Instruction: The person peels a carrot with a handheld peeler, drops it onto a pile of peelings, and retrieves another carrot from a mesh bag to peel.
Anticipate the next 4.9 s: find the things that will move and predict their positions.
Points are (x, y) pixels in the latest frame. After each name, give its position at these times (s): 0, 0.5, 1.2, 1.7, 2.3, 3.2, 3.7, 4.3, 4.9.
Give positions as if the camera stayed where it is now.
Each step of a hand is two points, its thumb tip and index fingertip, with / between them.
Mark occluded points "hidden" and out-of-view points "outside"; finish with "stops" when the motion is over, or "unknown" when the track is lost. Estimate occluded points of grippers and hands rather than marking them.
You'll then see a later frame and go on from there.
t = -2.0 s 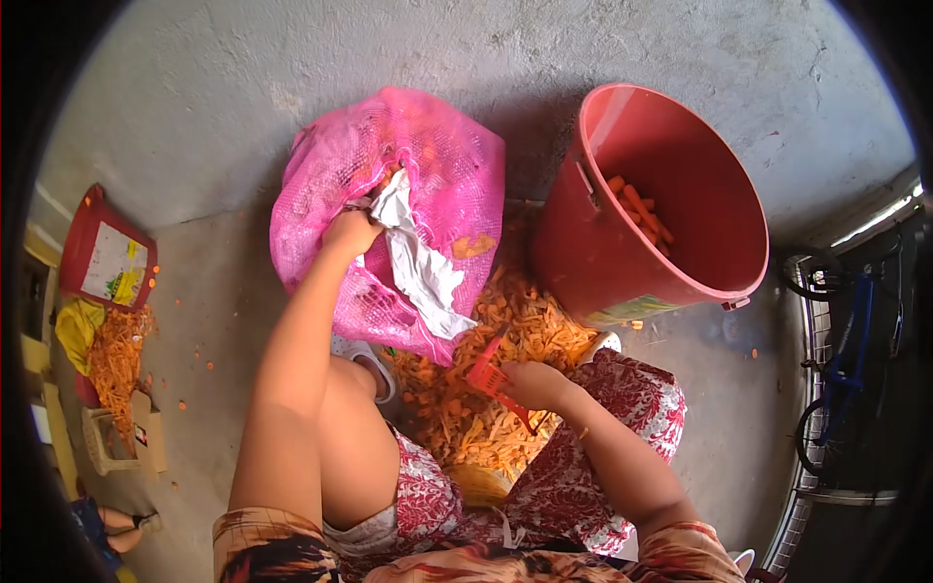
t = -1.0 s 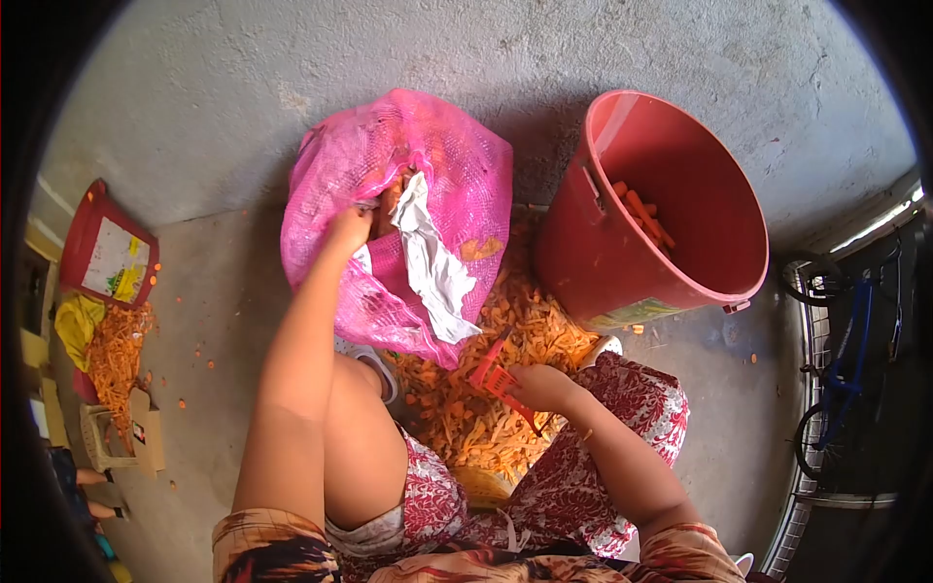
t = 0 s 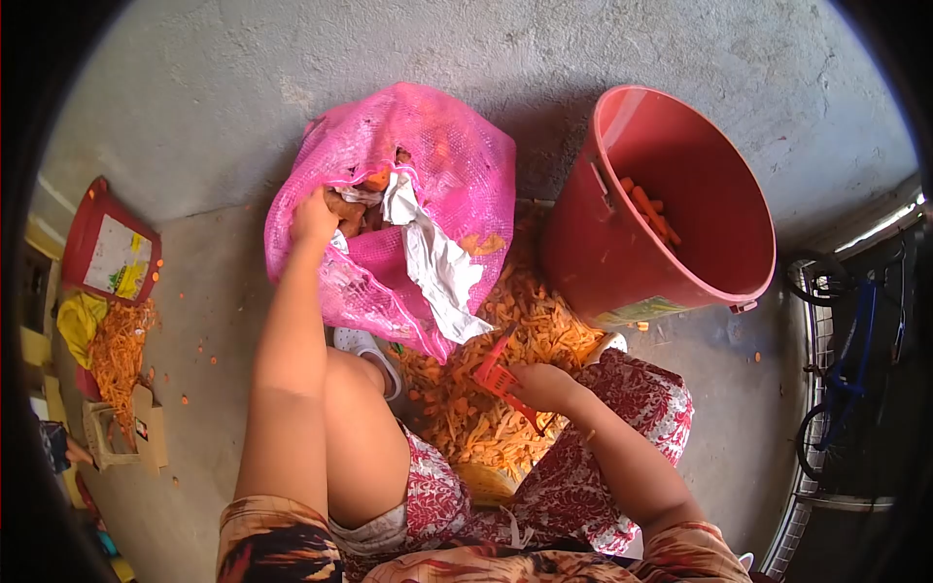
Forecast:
orange plastic peeler: (506, 388) (508, 387) (527, 384) (532, 397) (565, 482) (596, 511) (698, 435) (602, 463) (604, 456)
carrot: (344, 210) (347, 210) (364, 222) (426, 388) (509, 477) (506, 527) (515, 531) (525, 515) (510, 516)
left hand: (328, 209)/(322, 188) (337, 207)/(332, 201) (363, 243)/(358, 225) (399, 378)/(447, 364) (500, 462)/(546, 468) (487, 505)/(527, 509) (498, 506)/(535, 528) (501, 485)/(544, 501) (495, 492)/(536, 510)
right hand: (512, 388)/(519, 381) (515, 389)/(521, 379) (530, 386)/(535, 373) (538, 394)/(538, 381) (562, 478)/(586, 436) (603, 507)/(638, 468) (723, 425)/(748, 399) (612, 451)/(633, 423) (617, 442)/(628, 414)

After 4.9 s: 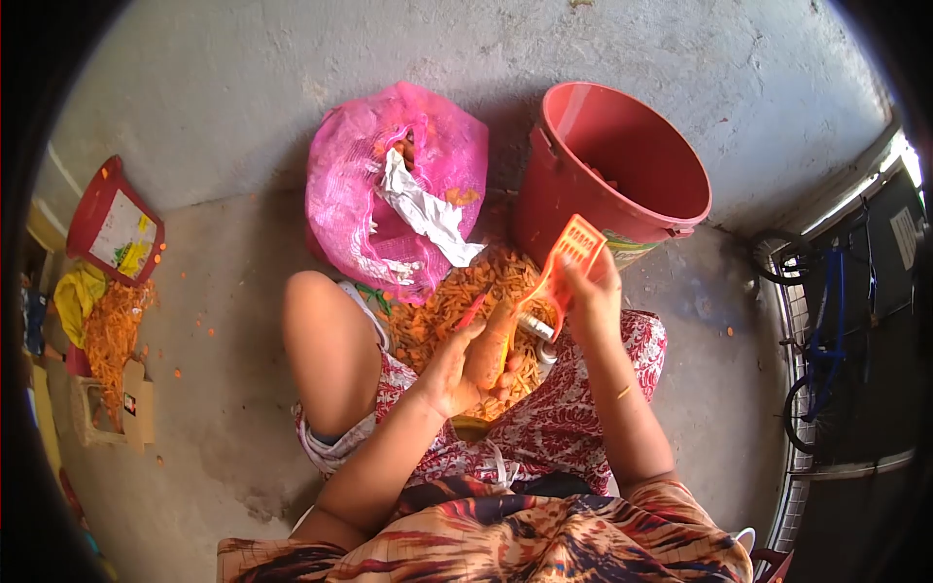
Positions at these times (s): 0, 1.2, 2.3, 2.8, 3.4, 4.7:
orange plastic peeler: (560, 277) (522, 306) (558, 280) (530, 306) (579, 256) (563, 262)
carrot: (491, 344) (497, 358) (492, 354) (496, 340) (504, 356) (507, 362)
left hand: (477, 317)/(513, 337) (480, 319)/(515, 335) (485, 322)/(516, 335) (479, 316)/(513, 324) (492, 324)/(528, 336) (492, 337)/(527, 356)
right hand: (564, 254)/(571, 242) (523, 289)/(540, 267) (562, 265)/(578, 243) (530, 289)/(544, 261) (585, 244)/(597, 234) (565, 250)/(580, 232)

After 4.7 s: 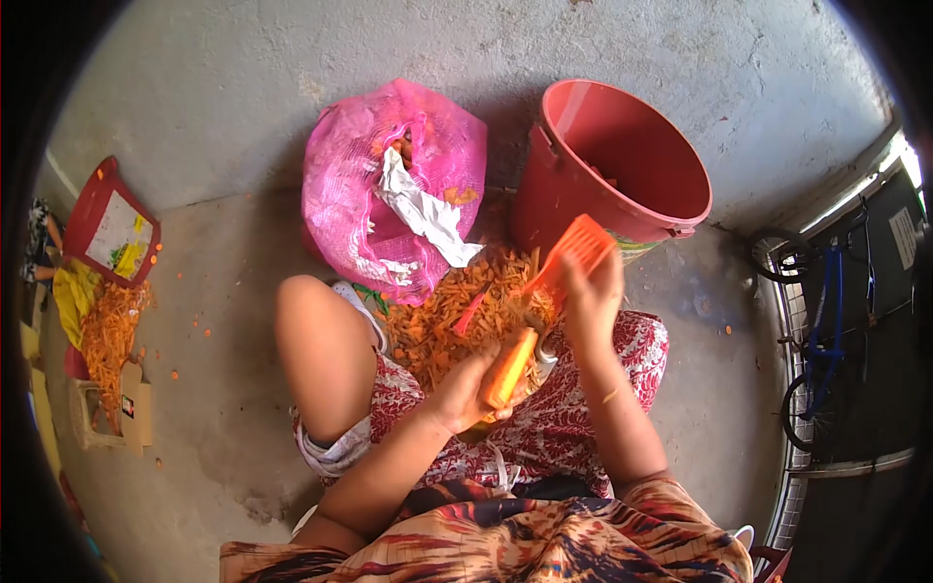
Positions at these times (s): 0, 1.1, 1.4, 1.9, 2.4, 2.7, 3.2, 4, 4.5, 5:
orange plastic peeler: (566, 265) (541, 310) (517, 337) (519, 321) (576, 288) (511, 332) (561, 288) (531, 318) (591, 264) (520, 320)
carrot: (509, 367) (496, 366) (494, 372) (492, 348) (479, 362) (488, 373) (494, 361) (491, 358) (503, 381) (485, 381)
left hand: (494, 343)/(530, 361) (487, 332)/(516, 339) (488, 328)/(522, 334) (479, 317)/(511, 315) (463, 330)/(490, 339) (483, 334)/(511, 335) (484, 329)/(518, 344) (485, 327)/(514, 332) (494, 344)/(520, 361) (481, 332)/(510, 347)
right hand: (568, 253)/(583, 235) (541, 295)/(554, 266) (517, 323)/(530, 302) (523, 301)/(534, 285) (581, 272)/(594, 257) (509, 317)/(524, 297) (563, 272)/(579, 253) (534, 301)/(548, 277) (600, 248)/(611, 239) (522, 306)/(539, 284)

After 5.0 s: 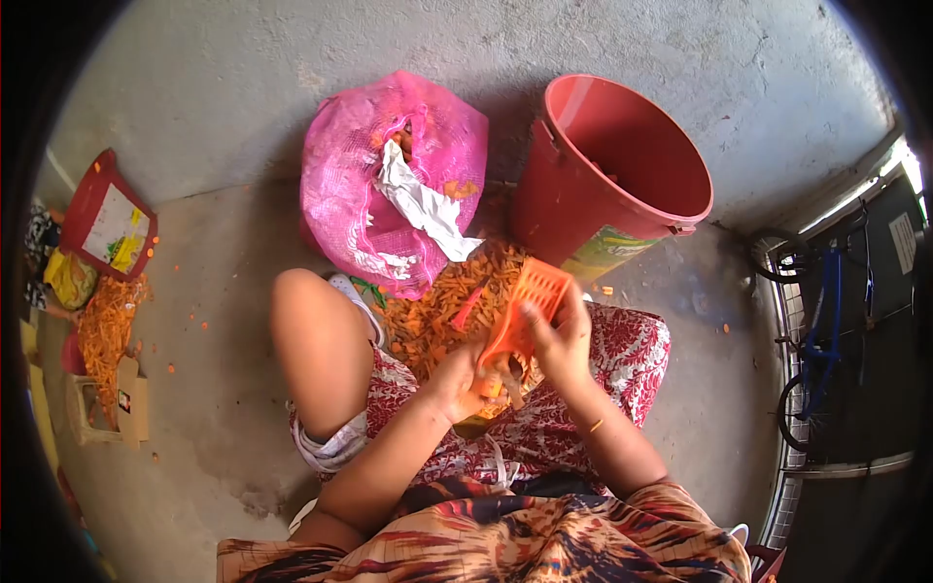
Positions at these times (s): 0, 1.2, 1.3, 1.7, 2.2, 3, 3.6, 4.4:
orange plastic peeler: (522, 316) (590, 288) (562, 300) (554, 298) (597, 277) (525, 317) (522, 317) (510, 322)
carrot: (485, 377) (482, 367) (486, 362) (499, 369) (486, 372) (504, 360) (498, 357) (497, 370)
left hand: (481, 328)/(511, 343) (468, 337)/(498, 352) (463, 326)/(504, 340) (482, 335)/(517, 337) (509, 387)/(500, 364) (525, 375)/(522, 353) (518, 368)/(512, 358) (517, 380)/(509, 373)
right hand: (524, 302)/(542, 280) (594, 272)/(605, 261) (566, 286)/(580, 271) (556, 282)/(566, 265) (601, 264)/(610, 255) (531, 298)/(535, 283) (534, 296)/(537, 282) (514, 298)/(514, 281)

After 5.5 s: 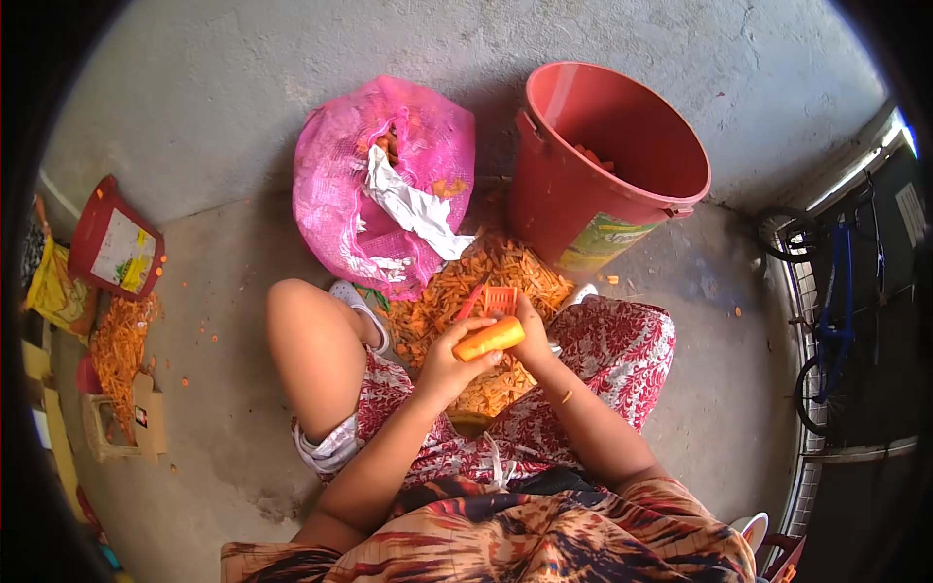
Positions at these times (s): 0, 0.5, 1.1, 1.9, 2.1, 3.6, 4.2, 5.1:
orange plastic peeler: (500, 308) (531, 295) (501, 316) (498, 327) (499, 328) (545, 278) (517, 276) (506, 283)
carrot: (488, 340) (479, 350) (492, 363) (498, 371) (497, 375) (614, 115) hidden hidden
crumpled white paper: (413, 207) (413, 207) (413, 207) (413, 207) (413, 207) (413, 207) (413, 207) (351, 241)
left hand: (497, 354)/(492, 326) (492, 365)/(480, 338) (502, 373)/(496, 352) (507, 385)/(504, 368) (508, 385)/(502, 366) (556, 148)/(552, 116) (358, 195)/(346, 175) (354, 199)/(340, 205)
right hand: (492, 315)/(500, 302) (541, 268)/(535, 268) (508, 290)/(500, 297) (503, 292)/(492, 292) (503, 292)/(494, 293) (544, 260)/(548, 259) (513, 258)/(522, 258) (498, 265)/(506, 264)

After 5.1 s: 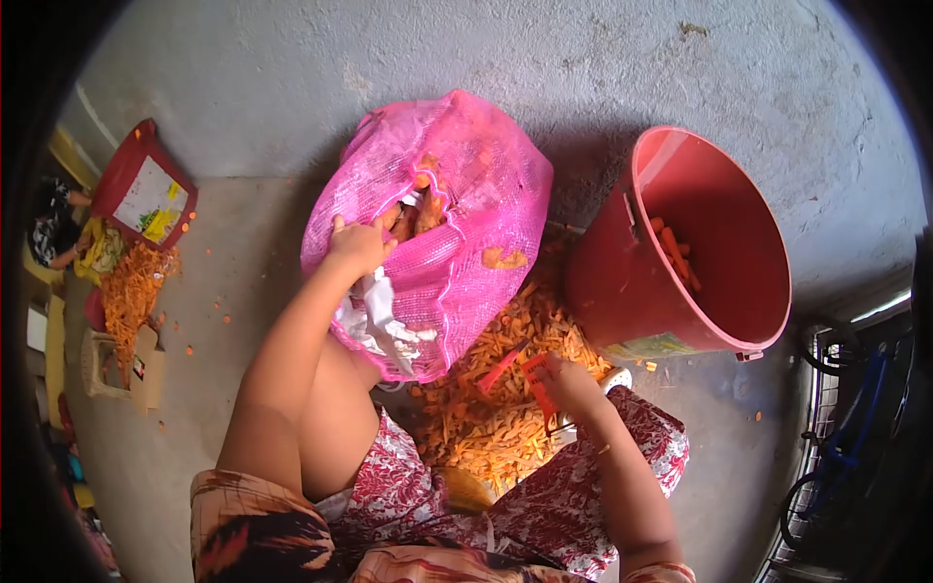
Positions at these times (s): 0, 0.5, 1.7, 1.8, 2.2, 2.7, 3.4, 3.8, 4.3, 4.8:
orange plastic peeler: (544, 394) (538, 392) (538, 388) (537, 388) (545, 388) (548, 382) (555, 514) (534, 526) (550, 533) (649, 431)
carrot: (388, 220) (388, 220) (387, 214) (386, 214) (390, 203) (432, 305) (508, 496) (505, 527) (496, 530) (495, 566)
left hand: (393, 246)/(377, 244) (396, 245)/(372, 239) (387, 228)/(373, 215) (386, 226)/(371, 212) (397, 220)/(374, 207) (410, 319)/(450, 295) (505, 468)/(537, 476) (504, 490)/(541, 502) (483, 500)/(524, 509) (490, 535)/(525, 548)
right hand: (541, 372)/(550, 369) (536, 373)/(545, 367) (536, 371)/(546, 366) (538, 373)/(544, 365) (543, 370)/(552, 364) (544, 353)/(538, 357) (569, 491)/(588, 468) (542, 507)/(555, 490) (573, 513)/(581, 496) (677, 417)/(676, 416)

